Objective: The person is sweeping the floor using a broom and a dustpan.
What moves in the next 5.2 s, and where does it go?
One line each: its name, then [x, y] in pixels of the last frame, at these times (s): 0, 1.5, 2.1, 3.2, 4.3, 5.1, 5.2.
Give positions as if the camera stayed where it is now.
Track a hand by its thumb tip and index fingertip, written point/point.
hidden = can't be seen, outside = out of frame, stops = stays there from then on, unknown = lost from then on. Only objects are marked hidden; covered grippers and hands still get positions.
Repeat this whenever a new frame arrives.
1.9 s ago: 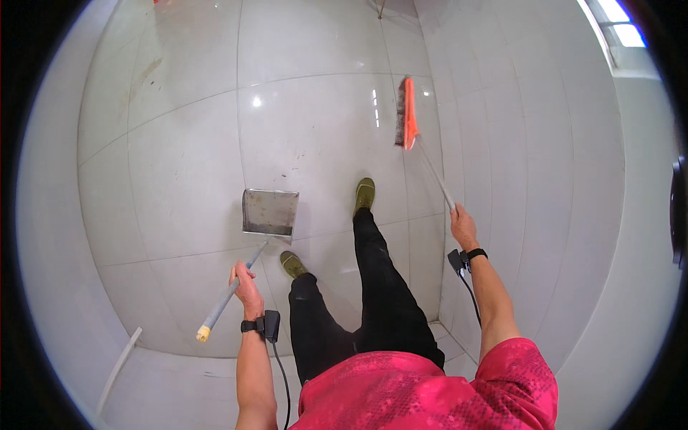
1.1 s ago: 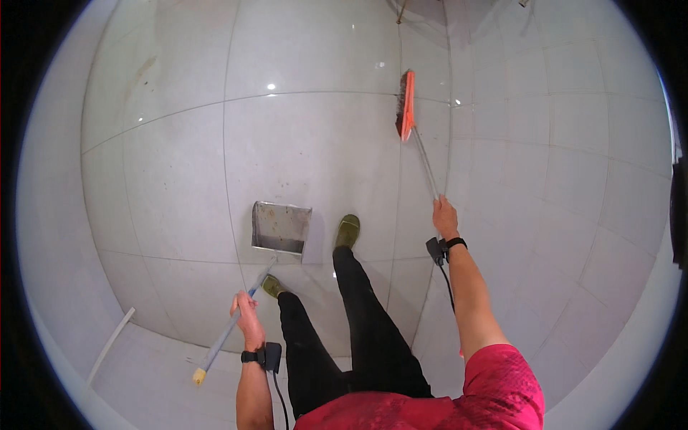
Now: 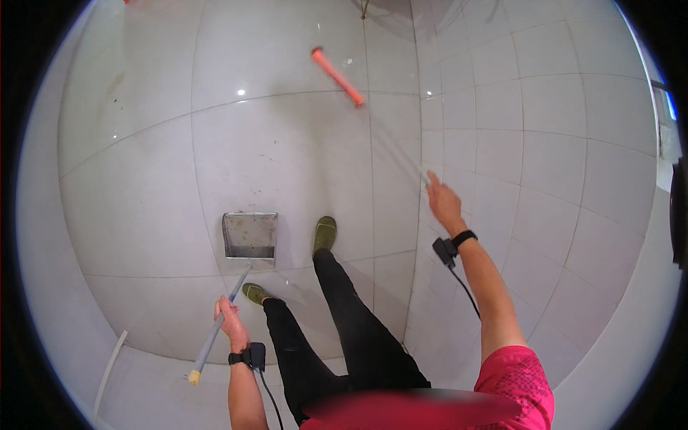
orange broom with metal handle: [421, 176] [414, 156] [465, 151] [434, 213] [370, 77] [339, 226] [364, 200]
long-handled metal dustpan: [249, 239] [247, 239] [243, 236] [245, 246] [236, 248] [226, 262] [226, 263]
right hand: [428, 188]/[431, 174] [428, 166]/[431, 165] [470, 154]/[474, 159] [446, 227]/[448, 229] [378, 82]/[381, 81] [373, 235]/[365, 221] [400, 212]/[396, 198]

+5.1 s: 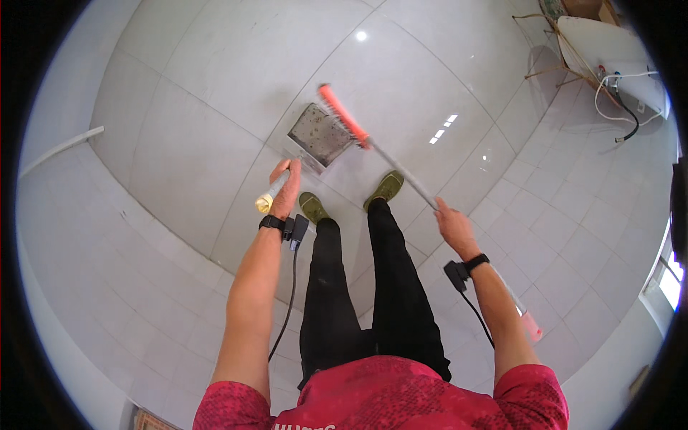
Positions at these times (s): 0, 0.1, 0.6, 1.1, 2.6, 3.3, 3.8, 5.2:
orange broom with metal handle: [419, 189] [445, 188] [500, 180] [447, 95] [397, 93] outside [373, 13] [291, 20]
long-handled metal dustpan: [319, 139] [318, 139] [323, 132] [320, 123] [306, 136] [321, 103] [315, 61] [281, 57]
left hand: [295, 162]/[288, 175] [294, 163]/[287, 175] [286, 168]/[283, 182] [284, 173]/[289, 185] [293, 228]/[305, 239] [297, 185]/[312, 191] [291, 129]/[308, 135] [305, 99]/[326, 97]
right hand: [438, 214]/[440, 201] [463, 215]/[465, 204] [504, 189]/[506, 192] [461, 107]/[463, 104] [412, 92]/[414, 90] outside [389, 12]/[390, 15] [305, 10]/[309, 11]

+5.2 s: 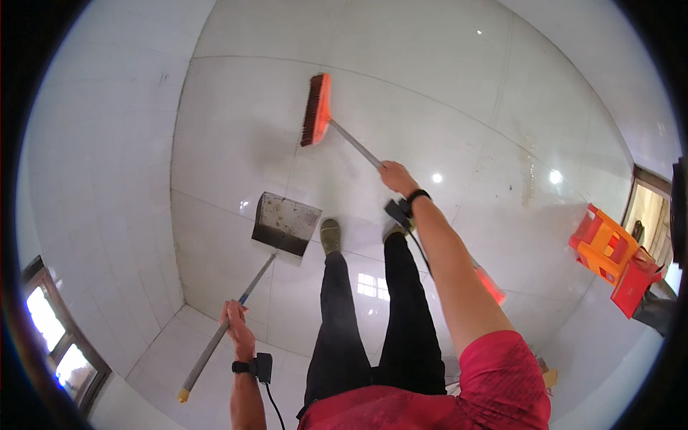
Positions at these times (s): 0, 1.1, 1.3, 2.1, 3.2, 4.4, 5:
orange broom with metal handle: [373, 160] [439, 159] [350, 109] [523, 229] [530, 264] [427, 102] [537, 278]
long-handled metal dustpan: [285, 227] [267, 233] [270, 232] [269, 222] [357, 191] [336, 179] [344, 187]
left hand: [235, 301]/[241, 314] [235, 291]/[244, 301] [236, 295]/[245, 305] [235, 285]/[239, 300] [227, 251]/[236, 274] [234, 254]/[239, 279] [248, 249]/[248, 274]
right hand: [389, 171]/[392, 172] [461, 188]/[464, 177] [376, 127]/[372, 112] [532, 251]/[534, 245] [530, 283]/[530, 279] [444, 117]/[441, 112] [539, 297]/[538, 293]

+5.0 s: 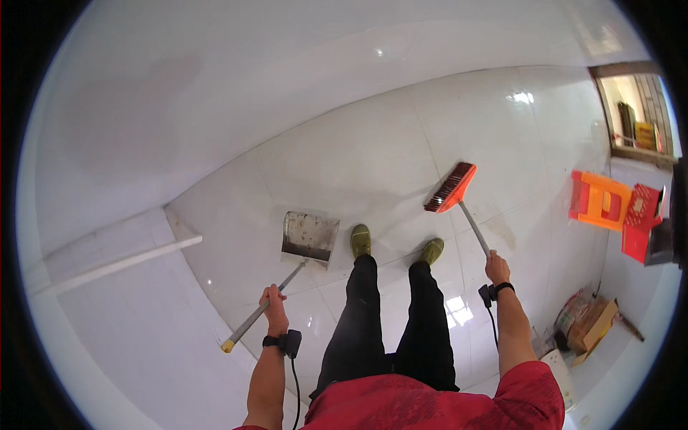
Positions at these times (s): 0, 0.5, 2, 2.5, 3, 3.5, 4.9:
orange broom with metal handle: [483, 243] [384, 197] [416, 217] [442, 281] [413, 259] [453, 322] [432, 322]
long-handled metal dustpan: [308, 241] [317, 238] [312, 245] [321, 256] [328, 257] [331, 261] [341, 263]
left hand: [274, 286]/[278, 298] [274, 292]/[276, 302] [275, 295]/[277, 304] [269, 287]/[272, 296] [271, 291]/[272, 302] [268, 284]/[269, 295] [288, 297]/[284, 307]
right hand: [488, 257]/[490, 253] [396, 212]/[396, 205] [419, 231]/[421, 228] [443, 306]/[448, 296] [419, 275]/[419, 269] [451, 339]/[457, 333] [428, 348]/[435, 338]

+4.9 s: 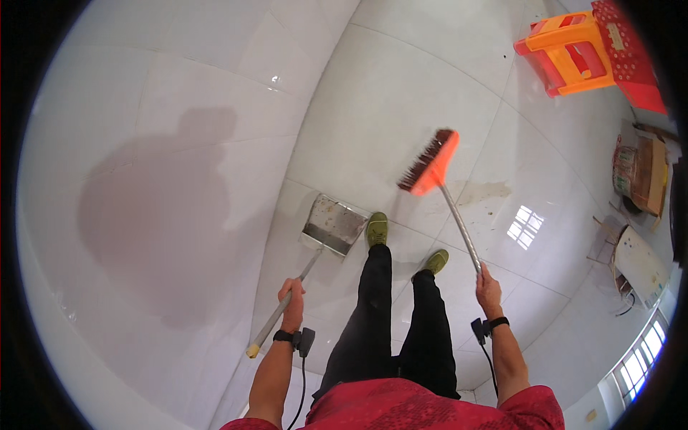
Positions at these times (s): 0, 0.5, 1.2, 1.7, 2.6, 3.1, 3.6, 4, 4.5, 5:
orange broom with metal handle: [470, 246] [408, 127] [463, 279] [434, 267] [437, 164] [464, 185] [469, 277] [444, 332] [461, 344] [447, 330]
long-handled metal dustpan: [333, 227] [335, 222] [336, 240] [348, 247] [340, 232] [332, 235] [337, 241] [338, 257] [349, 264] [344, 274]
left hand: [298, 280]/[300, 291] [301, 288]/[301, 299] [287, 282]/[289, 291] [286, 280]/[285, 291] [291, 283]/[293, 293] [291, 284]/[293, 295] [292, 281]/[291, 291] [293, 280]/[290, 288] [296, 282]/[290, 291] [302, 291]/[291, 295]
right hand: [478, 276]/[482, 263] [415, 135]/[415, 130] [463, 303]/[468, 293] [439, 284]/[441, 275] [441, 184]/[441, 176] [470, 199]/[467, 198] [470, 289]/[471, 287] [444, 351]/[449, 346] [455, 356]/[455, 358] [443, 347]/[446, 345]

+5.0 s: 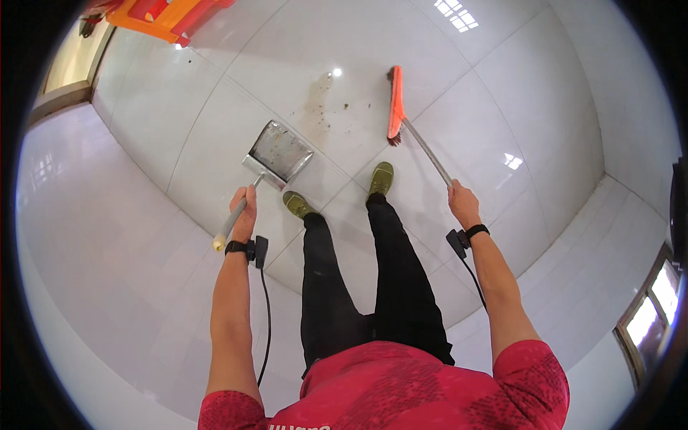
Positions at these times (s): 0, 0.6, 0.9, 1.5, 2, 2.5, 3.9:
orange broom with metal handle: [439, 167] [426, 94] [405, 93] [375, 155] [401, 165] [369, 165] [357, 166]
long-handled metal dustpan: [278, 155] [270, 161] [271, 158] [264, 163] [264, 163] [260, 166] [256, 172]
right hand: [450, 188]/[455, 186] [441, 111]/[445, 103] [416, 101]/[418, 97] [401, 170]/[403, 160] [417, 180]/[421, 172] [396, 184]/[396, 171] [383, 179]/[385, 168]

